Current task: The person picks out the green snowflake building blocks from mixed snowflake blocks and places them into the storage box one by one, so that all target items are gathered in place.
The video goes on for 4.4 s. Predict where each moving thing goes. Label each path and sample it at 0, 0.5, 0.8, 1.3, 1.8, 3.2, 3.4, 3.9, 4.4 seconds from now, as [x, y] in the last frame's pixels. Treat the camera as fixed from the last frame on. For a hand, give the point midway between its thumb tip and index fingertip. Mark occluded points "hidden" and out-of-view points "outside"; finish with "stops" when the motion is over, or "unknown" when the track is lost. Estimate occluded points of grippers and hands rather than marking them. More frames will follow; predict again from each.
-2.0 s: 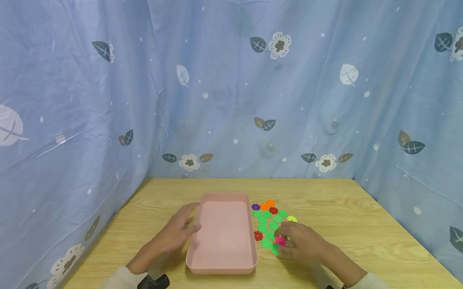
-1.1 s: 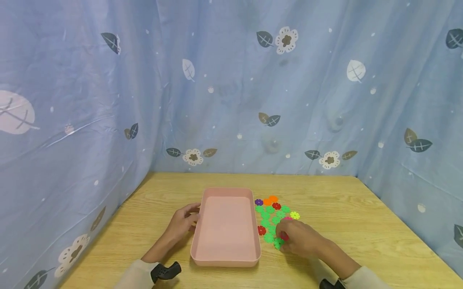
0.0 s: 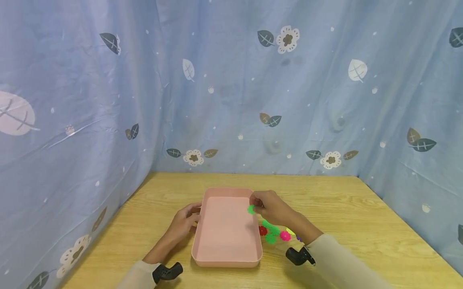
green snowflake block: [251, 210] [234, 201] [228, 200] [216, 207] [213, 210] stops
right hand: [254, 210] [236, 201] [230, 200] [218, 207] [215, 211] [215, 206] [214, 203] [222, 195] [242, 197]

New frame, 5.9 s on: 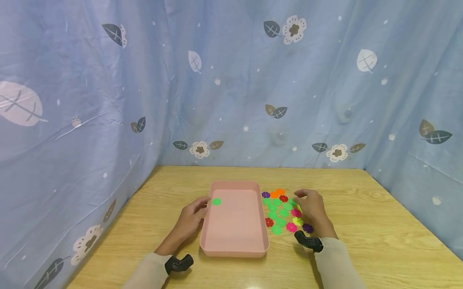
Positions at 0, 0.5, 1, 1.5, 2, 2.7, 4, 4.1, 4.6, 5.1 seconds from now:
green snowflake block: [293, 203] [293, 203] [292, 202] [291, 202] [292, 201] [285, 186] [230, 186] [229, 188] [226, 200] [226, 202]
right hand: [297, 197] [293, 201] [294, 202] [296, 204] [295, 204] [287, 187] [232, 186] [232, 188] [230, 200] [234, 203]

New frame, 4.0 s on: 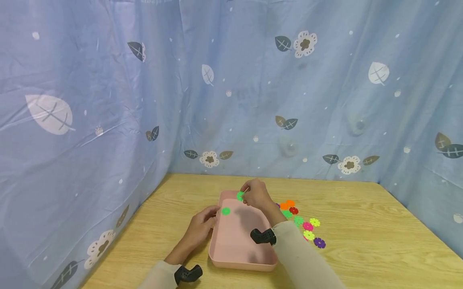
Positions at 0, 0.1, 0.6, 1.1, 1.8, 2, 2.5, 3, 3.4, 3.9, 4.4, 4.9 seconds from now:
green snowflake block: [240, 196] [239, 198] [236, 209] stops
right hand: [242, 196] [241, 198] [240, 210] [243, 213] [240, 213] [240, 213] [240, 213] [241, 211] [236, 207] [236, 201] [246, 203] [269, 200]

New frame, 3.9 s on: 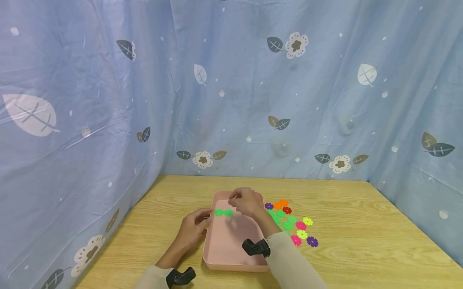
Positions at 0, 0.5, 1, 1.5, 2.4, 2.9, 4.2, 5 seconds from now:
green snowflake block: [292, 219] [292, 219] [292, 219] [292, 219] [292, 219] [292, 219] [275, 190] [244, 197]
right hand: [229, 202] [239, 204] [262, 200] [284, 201] [295, 217] [295, 221] [277, 190] [245, 196]

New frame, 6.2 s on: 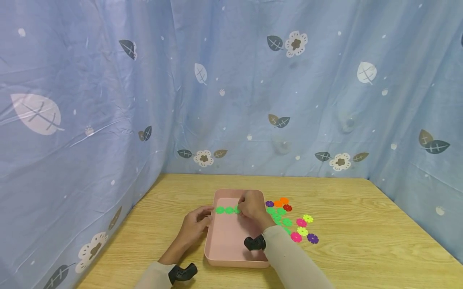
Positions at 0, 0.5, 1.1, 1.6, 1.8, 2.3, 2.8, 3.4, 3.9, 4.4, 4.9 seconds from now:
right hand: [240, 208] [241, 210] [241, 211] [240, 211] [240, 210] [239, 205] [245, 191] [268, 191] [283, 205] [283, 210] [284, 212]

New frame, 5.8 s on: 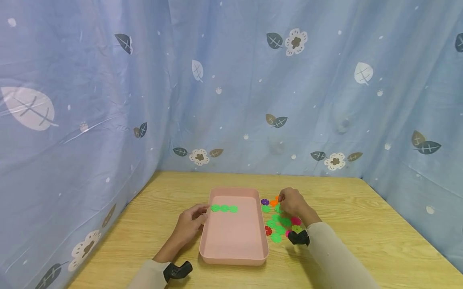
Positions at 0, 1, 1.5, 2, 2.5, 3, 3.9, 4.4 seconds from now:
green snowflake block: [279, 209] [261, 195] [252, 197] [246, 202] [243, 208] [242, 211] stops
right hand: [284, 206] [264, 193] [255, 196] [249, 202] [245, 207] [245, 208] [245, 203] [252, 198]

